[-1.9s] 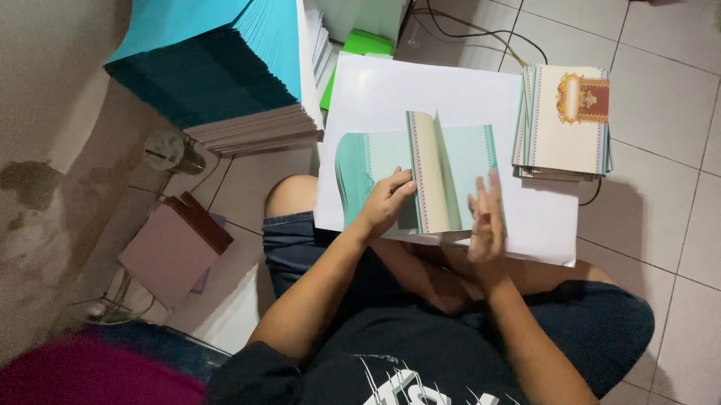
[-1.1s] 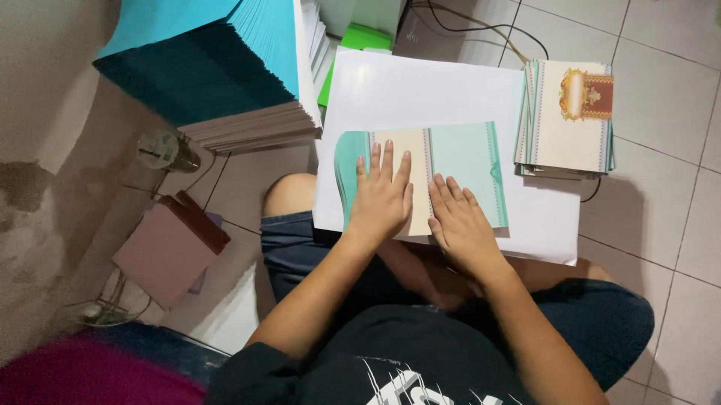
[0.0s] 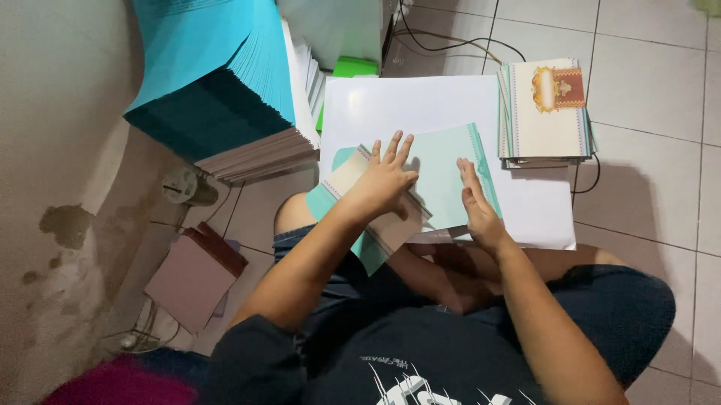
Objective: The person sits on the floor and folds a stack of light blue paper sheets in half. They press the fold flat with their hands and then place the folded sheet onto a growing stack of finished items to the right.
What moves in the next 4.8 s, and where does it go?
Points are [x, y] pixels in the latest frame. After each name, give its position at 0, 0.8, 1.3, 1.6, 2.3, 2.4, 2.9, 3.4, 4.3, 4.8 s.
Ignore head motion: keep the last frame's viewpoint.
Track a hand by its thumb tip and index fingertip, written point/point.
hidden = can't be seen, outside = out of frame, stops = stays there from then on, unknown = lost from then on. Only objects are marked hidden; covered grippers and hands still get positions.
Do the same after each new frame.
light blue and cream card sheet: [370, 209] [392, 194] [380, 193] [381, 195] [382, 194] [381, 194] [389, 189] [374, 197] [380, 197] [381, 196]
left hand: [401, 220]/[412, 183] [381, 189]/[388, 165] [392, 183]/[383, 159] [397, 190]/[391, 165] [381, 194]/[380, 162] [379, 194]/[380, 163] [386, 196]/[399, 182] [393, 193]/[385, 159] [390, 187]/[380, 160] [390, 184]/[377, 157]
right hand: [465, 188]/[464, 159] [427, 215]/[437, 178] [414, 218]/[405, 197] [412, 186]/[393, 162] [405, 227]/[409, 184] [421, 212]/[416, 173] [427, 197]/[423, 176] [405, 225]/[397, 197] [422, 229]/[413, 197] [395, 178]/[386, 149]

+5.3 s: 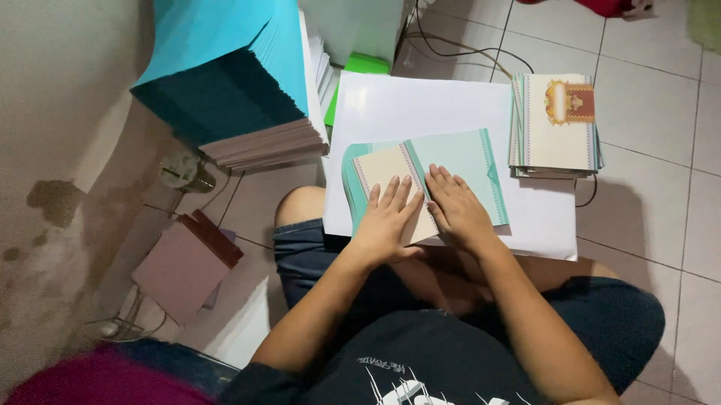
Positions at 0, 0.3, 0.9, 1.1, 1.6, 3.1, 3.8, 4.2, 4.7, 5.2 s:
light blue and cream card sheet: [397, 194] [399, 188] [566, 113] [562, 120] [559, 116] hidden hidden hidden hidden hidden
stack of folded cream cards: [554, 125] [554, 125] [554, 125] [554, 125] [553, 120] [438, 177] [438, 179] [436, 186] [431, 178] [428, 177]
left hand: [420, 256]/[422, 192] [409, 232]/[419, 219] [466, 204]/[461, 171] [465, 204]/[459, 174] [554, 131]/[517, 102] [412, 198]/[395, 151] [401, 189]/[396, 165] [402, 196]/[378, 132] [404, 189]/[395, 171] [404, 185]/[397, 162]
right hand: [425, 203]/[424, 174] [462, 201]/[445, 172] [577, 160]/[582, 165] [580, 152]/[594, 141] [593, 128]/[576, 139] [426, 226]/[416, 158] [467, 199]/[475, 160] [473, 203]/[501, 146] [432, 204]/[445, 144] [432, 189]/[434, 171]

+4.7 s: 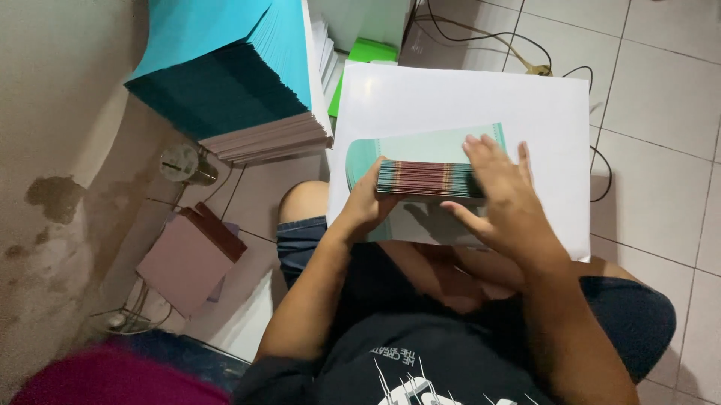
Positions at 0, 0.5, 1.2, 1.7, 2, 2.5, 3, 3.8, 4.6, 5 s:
stack of folded cream cards: [444, 180] [440, 177] [436, 173] [473, 171] [471, 156] [578, 124] [567, 119] stops
light blue and cream card sheet: [428, 151] [428, 151] [428, 151] [428, 151] [428, 151] [428, 151] [428, 151] [436, 182] [409, 193] [411, 188]
left hand: [415, 191]/[405, 172] [414, 187]/[407, 163] [413, 183]/[380, 140] [443, 180]/[435, 170] [450, 172]/[437, 164] [462, 204]/[461, 170] [457, 200]/[454, 164] [451, 208]/[449, 175] [403, 175]/[385, 137] [439, 188]/[437, 157]
right hand: [444, 208]/[460, 145] [444, 190]/[446, 171] [479, 194]/[463, 167] [469, 182]/[467, 167] [475, 181]/[485, 179] [600, 141]/[591, 134] [585, 130]/[593, 140] [489, 211]/[517, 192] [446, 228]/[440, 204] [461, 228]/[440, 199]

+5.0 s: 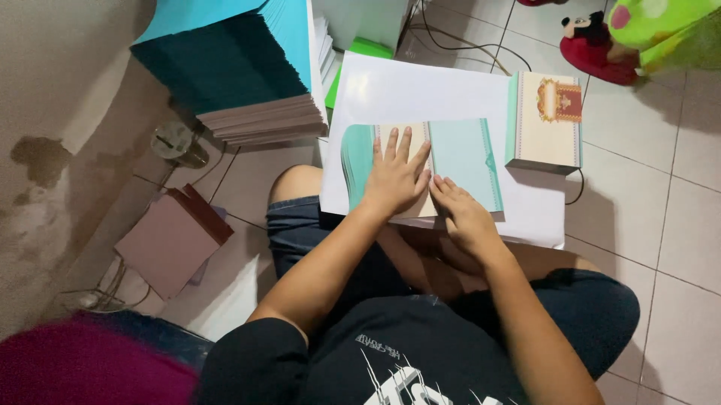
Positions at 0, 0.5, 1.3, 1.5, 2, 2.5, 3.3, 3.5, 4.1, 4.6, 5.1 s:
light blue and cream card sheet: [403, 171] [398, 155] [380, 154] [383, 164] [425, 173] [436, 161] [407, 171] [404, 172] [387, 159] stops
left hand: [430, 172]/[429, 144] [414, 161]/[407, 132] [408, 165]/[409, 133] [407, 166]/[407, 135] [431, 198]/[444, 171] [390, 130]/[394, 124] [405, 170]/[413, 147] [410, 167]/[413, 146] [409, 166]/[411, 139] stops
right hand: [448, 213]/[429, 185] [429, 206]/[432, 174] [427, 192]/[431, 162] [423, 160]/[427, 132] [480, 150]/[475, 133] [488, 150]/[468, 141] [445, 175]/[444, 179] [444, 176]/[431, 162] [428, 194]/[421, 166] [417, 175]/[416, 145] [417, 156]/[413, 129]

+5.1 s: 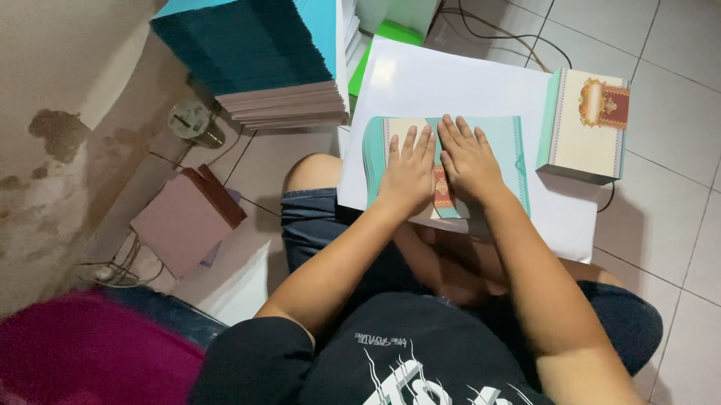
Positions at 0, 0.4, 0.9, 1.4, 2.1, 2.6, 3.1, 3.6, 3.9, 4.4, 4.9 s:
light blue and cream card sheet: [421, 168] [420, 168] [424, 168] [429, 165] [415, 167] [414, 168] [415, 166] [420, 168] [418, 173] [504, 193] [639, 113]
left hand: [429, 168]/[434, 137] [427, 165]/[433, 134] [416, 167]/[428, 134] [425, 165]/[442, 161] [435, 168]/[437, 140] [428, 161]/[422, 131] [426, 160]/[419, 130] [455, 238]/[467, 184] [423, 230]/[458, 199] [512, 214]/[550, 201] [470, 190]/[488, 174]
right hand: [441, 155]/[439, 125] [446, 206]/[449, 173] [460, 194]/[473, 157] [481, 177]/[474, 165] [439, 182]/[442, 151] [440, 198]/[447, 166] [428, 149]/[437, 117] [477, 171]/[478, 144] [478, 173]/[464, 152] [509, 193]/[499, 175] [636, 156]/[643, 146]

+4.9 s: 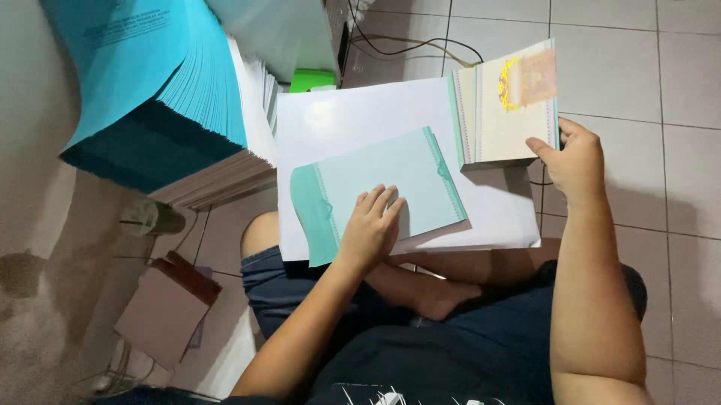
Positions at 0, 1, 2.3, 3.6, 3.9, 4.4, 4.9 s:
light blue and cream card sheet: [516, 104] [501, 114] stops
light blue and cream card sheet: [379, 194] [379, 194] [338, 221] [351, 208] [350, 209] [359, 220] [344, 176]
left hand: [391, 218]/[402, 200] [399, 222]/[401, 197] [339, 200]/[303, 165] [362, 199]/[347, 172] [358, 197]/[347, 172] [381, 236]/[387, 186] [313, 179]/[308, 175]
right hand: [532, 142]/[537, 130] [515, 141]/[541, 122] [390, 239]/[385, 211] [375, 201]/[374, 170] [368, 191]/[369, 158] [395, 190]/[406, 155] [425, 183]/[417, 159]

